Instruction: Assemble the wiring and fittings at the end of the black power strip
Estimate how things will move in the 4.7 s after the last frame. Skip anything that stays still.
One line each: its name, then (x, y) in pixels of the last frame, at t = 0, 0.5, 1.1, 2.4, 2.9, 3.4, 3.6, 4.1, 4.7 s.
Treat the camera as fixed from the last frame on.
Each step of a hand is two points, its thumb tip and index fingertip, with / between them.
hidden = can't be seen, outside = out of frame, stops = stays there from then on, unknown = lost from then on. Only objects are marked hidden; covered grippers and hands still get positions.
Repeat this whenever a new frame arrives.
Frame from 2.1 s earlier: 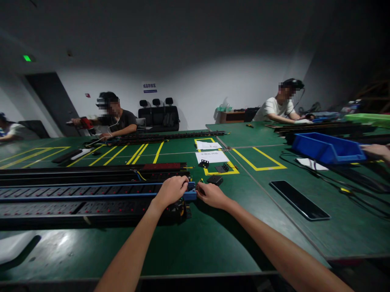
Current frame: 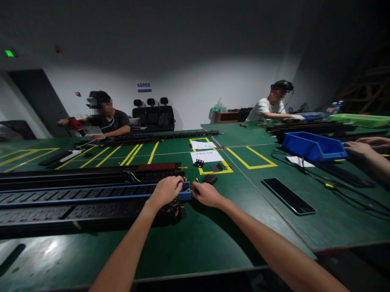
right hand: (192, 192)/(193, 192) (192, 192)/(193, 192) (192, 192)/(193, 192) (193, 192)/(193, 192) (192, 193)/(194, 194) (193, 190)/(196, 193) (201, 177)/(201, 178) (202, 181)/(200, 177) (201, 180)/(198, 181)

